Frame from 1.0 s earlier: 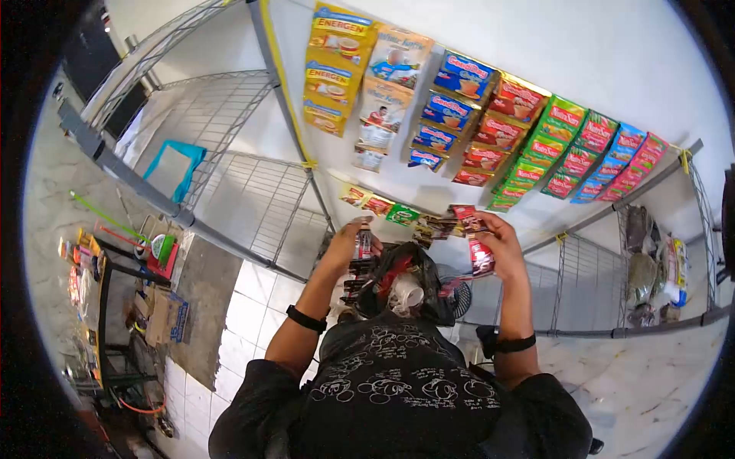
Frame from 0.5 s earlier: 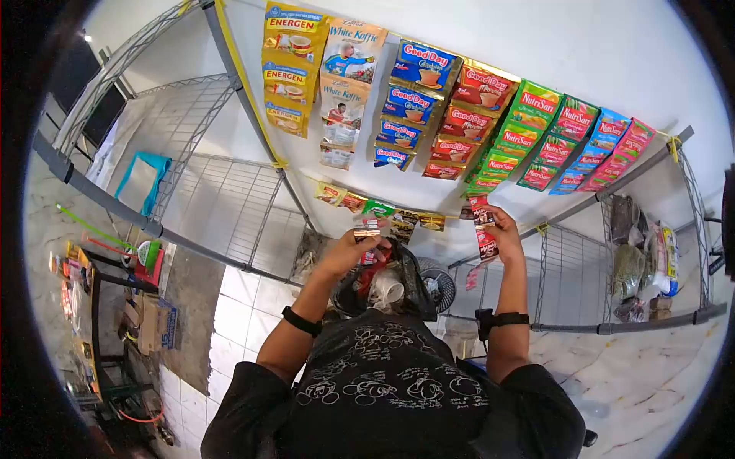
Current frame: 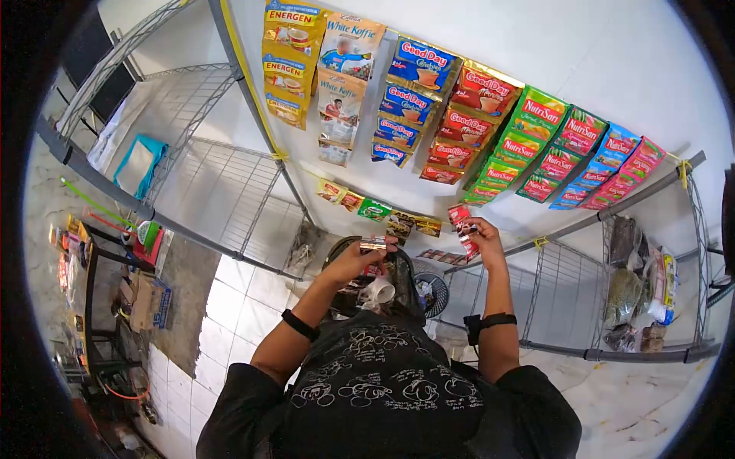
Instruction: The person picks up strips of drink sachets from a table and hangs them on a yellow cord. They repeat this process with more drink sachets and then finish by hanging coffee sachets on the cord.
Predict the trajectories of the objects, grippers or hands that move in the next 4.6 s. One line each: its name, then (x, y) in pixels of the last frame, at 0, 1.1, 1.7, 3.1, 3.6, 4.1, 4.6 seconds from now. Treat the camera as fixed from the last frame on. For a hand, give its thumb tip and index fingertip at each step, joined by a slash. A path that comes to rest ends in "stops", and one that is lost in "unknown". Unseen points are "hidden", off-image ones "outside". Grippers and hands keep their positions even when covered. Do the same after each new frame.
red drink sachet strip: (467, 239) (471, 259) (456, 239) (443, 244) hidden hidden hidden
red and brown drink sachet strip: (373, 249) (436, 238) (438, 249) (418, 244) (437, 247) (432, 245) (374, 251)
left hand: (385, 252)/(392, 240) (473, 231)/(470, 236) (457, 244)/(456, 235) (420, 239)/(412, 245) (439, 242)/(446, 238) (420, 275)/(413, 259) (363, 262)/(371, 254)
right hand: (468, 237)/(464, 221) (475, 269)/(471, 254) (463, 230)/(466, 217) (453, 229)/(456, 222) (437, 244)/(437, 227) (449, 235)/(452, 221) (421, 230)/(431, 220)

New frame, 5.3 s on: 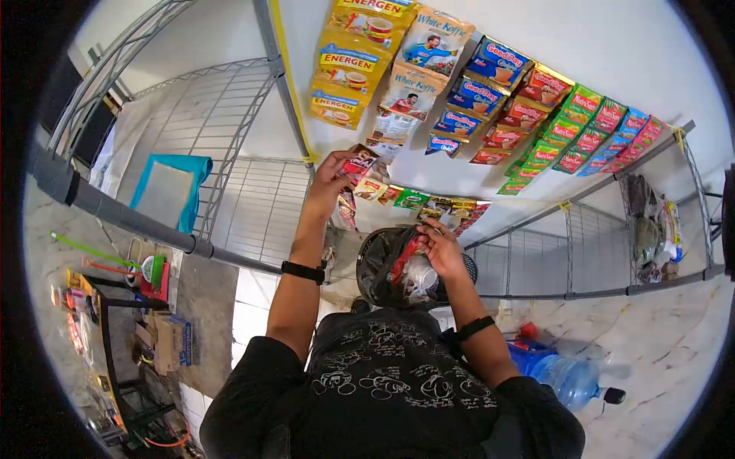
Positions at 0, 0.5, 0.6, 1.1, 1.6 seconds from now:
left hand: (354, 177)/(353, 155) (338, 175)/(338, 166) (344, 179)/(346, 167) (345, 170)/(351, 166) (383, 188)/(386, 184)
right hand: (432, 229)/(429, 219) (438, 232)/(433, 223) (439, 232)/(434, 223) (454, 240)/(451, 233) (464, 246)/(462, 242)

